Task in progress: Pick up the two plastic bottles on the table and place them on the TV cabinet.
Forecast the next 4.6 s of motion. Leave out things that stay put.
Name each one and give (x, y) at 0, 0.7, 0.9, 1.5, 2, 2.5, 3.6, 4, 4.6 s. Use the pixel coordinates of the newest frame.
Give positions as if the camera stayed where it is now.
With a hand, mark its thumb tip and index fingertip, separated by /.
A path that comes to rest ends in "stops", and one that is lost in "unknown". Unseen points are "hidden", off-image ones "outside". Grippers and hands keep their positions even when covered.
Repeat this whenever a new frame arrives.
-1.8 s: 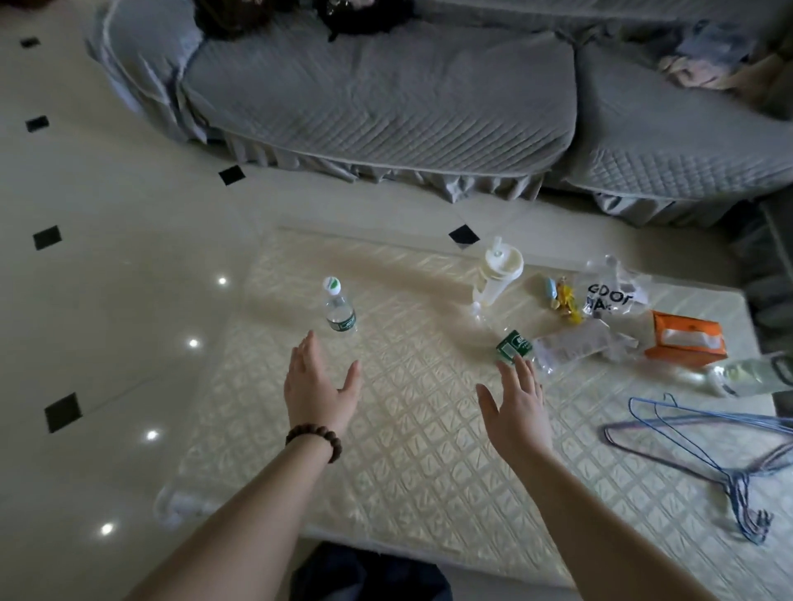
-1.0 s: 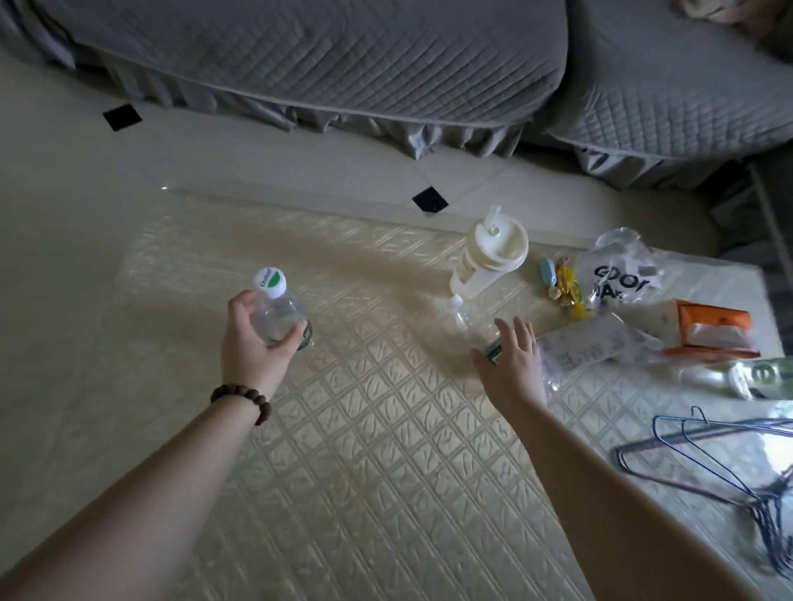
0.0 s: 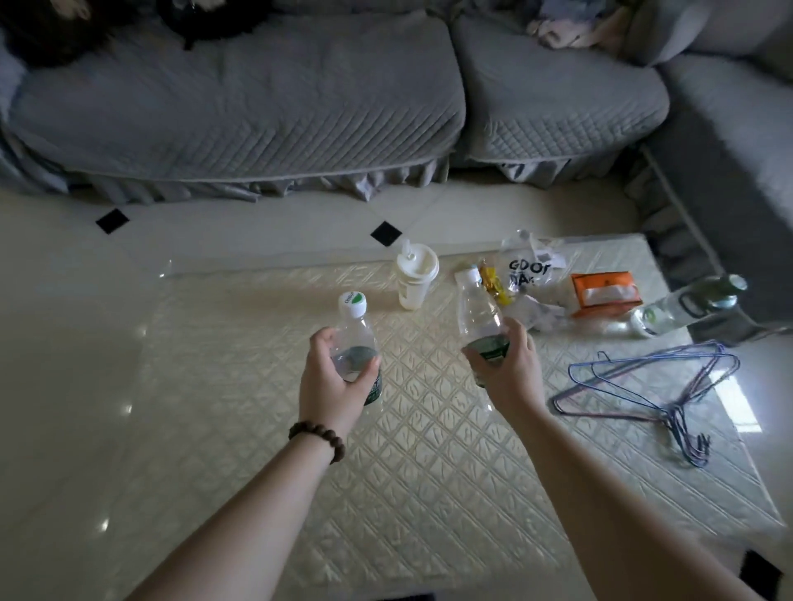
clear bottle with green label and green-white cap: (356, 353) (547, 480) (606, 575) outside hidden hidden outside outside outside
clear bottle with green label and green-white cap: (482, 335) (709, 520) outside outside hidden hidden hidden outside outside
left hand: (380, 359)/(339, 330) (589, 511)/(533, 421) outside/(600, 512) outside unknown
right hand: (466, 348)/(503, 318) (702, 577)/outside outside unknown

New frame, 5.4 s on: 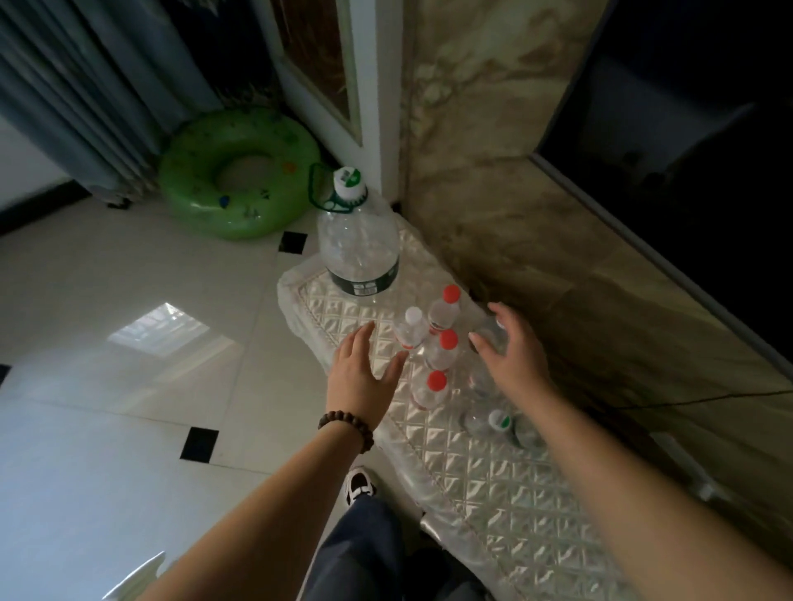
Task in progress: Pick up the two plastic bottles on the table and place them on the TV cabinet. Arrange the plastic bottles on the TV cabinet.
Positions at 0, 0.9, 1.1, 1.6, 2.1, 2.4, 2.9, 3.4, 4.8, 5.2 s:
small clear bottle with white cap: (411, 332) (393, 321) (381, 308) (379, 293) stops
clear bottle with red cap and red label: (444, 312) (433, 299) (422, 283) (402, 276) (408, 278) stops
clear bottle with red cap and red label: (441, 353) (441, 353) (441, 353) (441, 353) (441, 353) (441, 353) (434, 346) (402, 327) (399, 320) (399, 320)
small clear bottle with green label and green-white cap: (492, 333) (492, 333) (492, 333) (492, 333) (492, 333) (492, 333) (493, 333) (439, 302) (428, 302) (428, 302)
left hand: (404, 350)/(370, 319) (411, 329)/(385, 308) (393, 316)/(369, 293) (391, 304)/(372, 280) (395, 316)/(368, 294) (445, 347)/(441, 315) (444, 340)/(437, 324) (403, 319)/(392, 305) (431, 348)/(405, 324) (455, 404)/(432, 369)
right hand: (471, 334)/(489, 304) (437, 286)/(446, 269) (425, 272)/(431, 256) (397, 271)/(401, 257) (425, 277)/(427, 253) (493, 297)/(494, 276) (499, 334)/(500, 313) (443, 296)/(447, 279) (467, 337)/(473, 299) (488, 386)/(492, 341)

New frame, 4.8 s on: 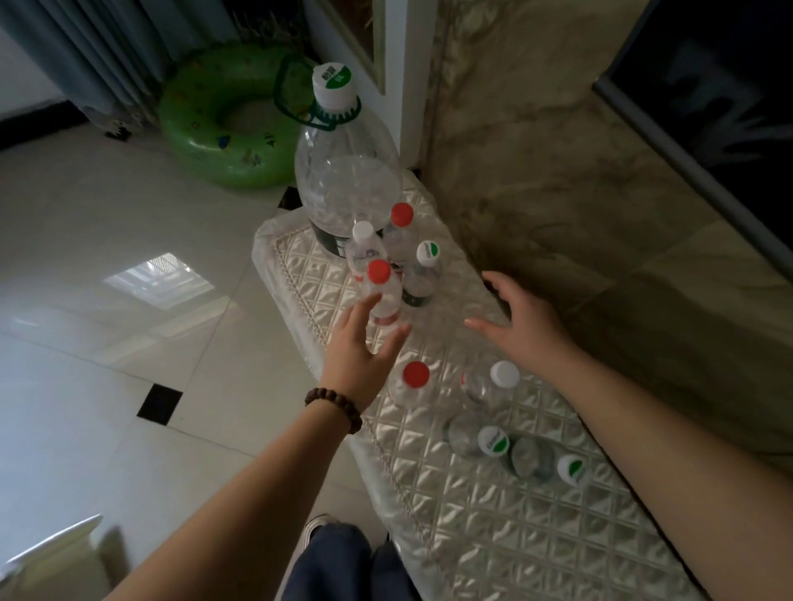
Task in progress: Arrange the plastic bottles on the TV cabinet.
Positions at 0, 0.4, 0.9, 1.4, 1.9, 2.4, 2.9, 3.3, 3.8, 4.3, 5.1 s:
clear bottle with green label and green-white cap: (472, 436) (472, 436) (472, 436) (472, 436) (472, 436) (472, 436) (472, 436) (472, 436) (472, 436) (437, 411) (422, 356)
clear bottle with green label and green-white cap: (539, 460) (539, 460) (539, 460) (539, 460) (539, 460) (539, 460) (539, 460) (539, 460) (539, 460) (526, 438) (459, 336)
clear bottle with red cap and red label: (413, 384) (413, 384) (404, 363) (399, 332) (402, 325) stops
clear bottle with white cap and red label: (488, 383) (488, 383) (490, 366) (445, 306) (435, 300) stops
left hand: (411, 325)/(383, 291) (435, 406)/(412, 355) (426, 369)/(402, 332) (416, 333)/(391, 307) (416, 325)/(390, 300) (414, 334)/(384, 305) (420, 334)/(374, 298) (418, 364)/(392, 331) (513, 468)/(487, 406) (470, 418)/(449, 385) (443, 358)/(415, 331)
right hand: (463, 319)/(480, 270) (483, 388)/(497, 330) (491, 367)/(507, 355) (442, 302)/(461, 293) (428, 298)/(446, 287) (423, 308)/(434, 286) (425, 319)/(441, 279) (476, 352)/(506, 305) (569, 494)/(611, 434) (541, 450)/(550, 422) (457, 336)/(464, 317)

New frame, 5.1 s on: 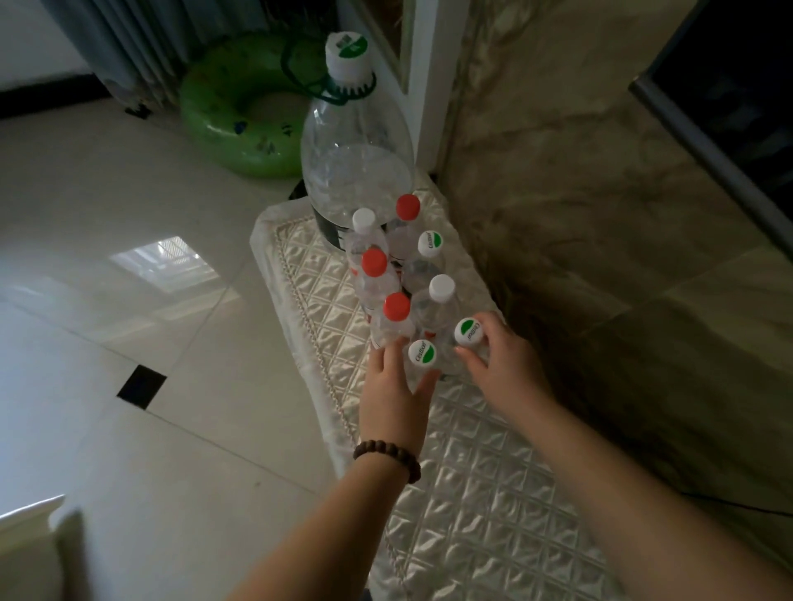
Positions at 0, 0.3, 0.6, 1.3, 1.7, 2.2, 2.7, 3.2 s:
left hand: (438, 369)/(411, 335) (438, 382)/(399, 342) (427, 382)/(398, 345) (397, 333)/(375, 296) (411, 321)/(399, 293) (389, 279)/(374, 248) (370, 239)/(349, 219) (377, 227)/(366, 212)
right hand: (456, 346)/(466, 326) (455, 361)/(470, 323) (449, 366)/(462, 330) (445, 310)/(459, 267) (434, 295)/(433, 270) (423, 256)/(425, 231) (417, 221)/(425, 193) (403, 218)/(405, 192)

